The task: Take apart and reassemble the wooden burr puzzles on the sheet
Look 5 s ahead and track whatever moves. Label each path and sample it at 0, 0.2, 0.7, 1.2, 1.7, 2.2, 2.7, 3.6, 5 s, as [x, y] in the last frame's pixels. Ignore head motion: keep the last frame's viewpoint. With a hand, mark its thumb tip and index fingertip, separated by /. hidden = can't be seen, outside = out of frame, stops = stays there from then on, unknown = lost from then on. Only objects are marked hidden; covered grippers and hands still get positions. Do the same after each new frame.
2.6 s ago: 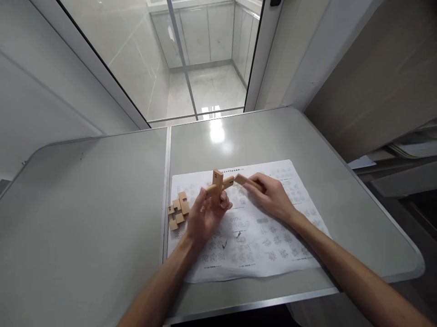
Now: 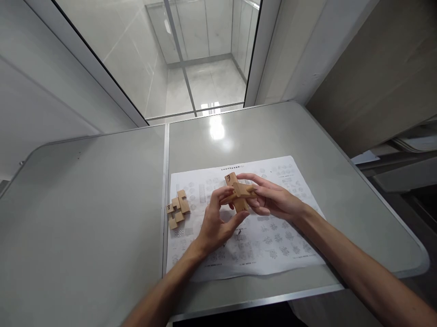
dark wooden cross puzzle assembly: [237, 194] [237, 195] [240, 199] [240, 198] [241, 196] [258, 164] [275, 157] stops
dark wooden puzzle slat: [240, 189] [237, 190] [235, 203] [234, 205] [233, 198] [260, 157] [271, 154] stops
light notched wooden puzzle piece: [183, 202] [183, 202] [183, 202] [183, 202] [183, 202] [183, 202] [183, 202] [183, 202] [194, 215]
light notched wooden puzzle piece: [178, 211] [178, 211] [178, 211] [178, 211] [178, 211] [178, 211] [178, 211] [178, 211] [186, 220]
light notched wooden puzzle piece: [171, 217] [171, 217] [171, 217] [171, 217] [171, 217] [171, 217] [171, 217] [171, 217] [179, 226]
left hand: [248, 214]/[234, 190] [251, 215]/[226, 179] [256, 226]/[230, 179] [246, 215]/[230, 179] [243, 206]/[232, 182] [238, 200]/[230, 181] [238, 201]/[237, 191] [236, 208]/[246, 206] [204, 224]/[193, 200]
right hand: [252, 187]/[235, 179] [250, 191]/[234, 181] [245, 201]/[237, 198] [244, 193]/[237, 194] [248, 187]/[237, 189] [268, 162]/[268, 159] [284, 155]/[288, 157] [244, 193]/[239, 193] [244, 196]/[240, 197]

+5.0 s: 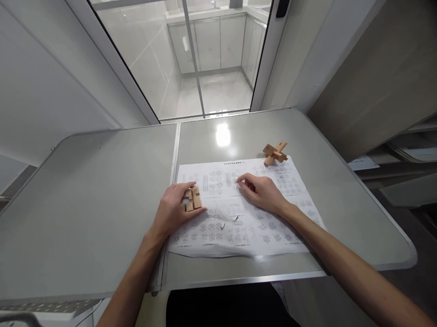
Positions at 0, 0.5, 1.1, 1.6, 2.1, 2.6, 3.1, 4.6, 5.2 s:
light notched wooden puzzle piece: [197, 197] [228, 192] [227, 191] [228, 189] [234, 184] [231, 190] [229, 189] [238, 176] [235, 179]
light notched wooden puzzle piece: [189, 201] [220, 196] [220, 193] [219, 193] [219, 194] [219, 194] [221, 194] [231, 188] [230, 197]
light notched wooden puzzle piece: [183, 204] [215, 197] [212, 193] [210, 192] [212, 193] [212, 193] [213, 193] [217, 187] hidden
left hand: [205, 207]/[196, 185] [235, 206]/[232, 181] [220, 207]/[217, 184] [218, 207]/[215, 182] [220, 209]/[217, 183] [220, 209]/[219, 183] [223, 210]/[219, 182] [223, 198]/[221, 173] [233, 211]/[226, 192]
right hand: [242, 185]/[238, 187] [242, 183]/[238, 185] [234, 194]/[232, 184] [232, 199]/[225, 177] [237, 195]/[229, 172] [234, 202]/[223, 178] [230, 200]/[225, 180] [237, 181]/[236, 179] [233, 186]/[233, 186]

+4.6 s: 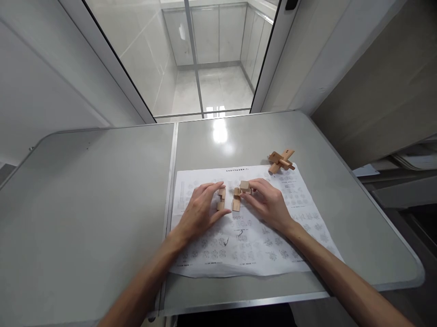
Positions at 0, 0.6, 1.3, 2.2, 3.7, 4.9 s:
light notched wooden puzzle piece: [245, 187] [241, 190] [246, 187] [245, 188] [237, 209] [233, 213]
light notched wooden puzzle piece: [236, 200] [236, 210] [232, 207] [233, 211] [223, 203] [230, 210]
left hand: [228, 210]/[226, 184] [238, 224]/[231, 204] [226, 214]/[230, 204] [219, 209]/[230, 208] [214, 205]/[222, 198] [224, 205]/[229, 203]
right hand: [244, 193]/[243, 191] [238, 198]/[238, 197] [241, 195]/[246, 200] [241, 194]/[247, 200] [242, 205]/[233, 205] [238, 211]/[235, 207]

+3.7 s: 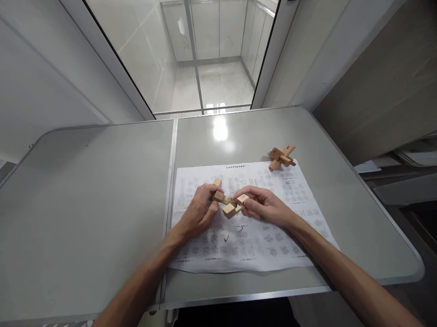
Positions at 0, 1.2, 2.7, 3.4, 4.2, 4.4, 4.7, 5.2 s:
light notched wooden puzzle piece: [236, 205] [233, 209] [233, 211] [233, 211] [232, 213] [232, 215] [232, 218] [231, 214]
light notched wooden puzzle piece: [223, 199] [229, 207] [230, 208] [230, 209] [236, 217] [236, 220] stops
left hand: [214, 201]/[221, 195] [224, 202]/[229, 199] [227, 205]/[229, 204] stops
right hand: [242, 201]/[233, 201] [238, 207]/[234, 203] [236, 209]/[239, 208] [236, 209]/[237, 208] [238, 212]/[236, 208] [238, 214]/[235, 208] [240, 218]/[237, 211] [238, 214]/[235, 208]

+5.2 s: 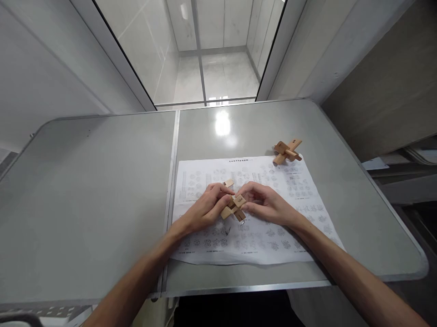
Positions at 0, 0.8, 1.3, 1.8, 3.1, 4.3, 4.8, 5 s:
light notched wooden puzzle piece: [233, 207] [234, 203] [237, 199] [239, 203] [239, 202] [242, 197] [235, 196] [233, 196]
light notched wooden puzzle piece: [238, 213] [235, 204] [240, 206] [241, 204] [244, 207] [241, 207] [239, 205] [238, 204]
left hand: [230, 197]/[232, 198] [238, 211]/[234, 196] [241, 212]/[236, 197] [237, 206]/[235, 199] [233, 202]/[246, 190] [235, 202]/[248, 193] [246, 227]/[241, 186] [245, 221]/[240, 190]
right hand: [240, 207]/[237, 201] [242, 203]/[241, 201] [242, 198]/[239, 196] [247, 199]/[241, 197] [245, 197]/[246, 201] [242, 196]/[247, 202] [241, 192]/[250, 202] [241, 192]/[249, 204]

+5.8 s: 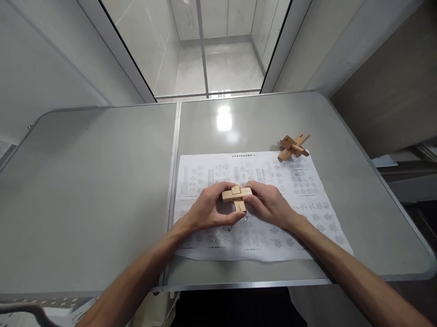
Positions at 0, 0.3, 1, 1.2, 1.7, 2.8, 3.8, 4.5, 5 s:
light notched wooden puzzle piece: [237, 194] [236, 193] [215, 172] [211, 168] [225, 179] [229, 187] stops
light notched wooden puzzle piece: [239, 203] [239, 203] [221, 179] [217, 177] [230, 187] [235, 194] stops
light notched wooden puzzle piece: hidden hidden [233, 194] [233, 194] [243, 183] [245, 187] stops
left hand: [247, 216]/[239, 194] [245, 218]/[238, 192] [230, 188]/[218, 165] [226, 182]/[214, 162] [237, 198]/[229, 171] [239, 205]/[238, 176] [239, 204]/[235, 174] [239, 206]/[237, 177] [232, 191]/[234, 179]
right hand: [244, 195]/[249, 201] [242, 194]/[252, 203] [245, 185]/[245, 178] [237, 198]/[234, 188] [245, 188]/[243, 183] [246, 193]/[241, 187] [247, 191]/[242, 187] [247, 193]/[240, 188] [243, 195]/[238, 190]

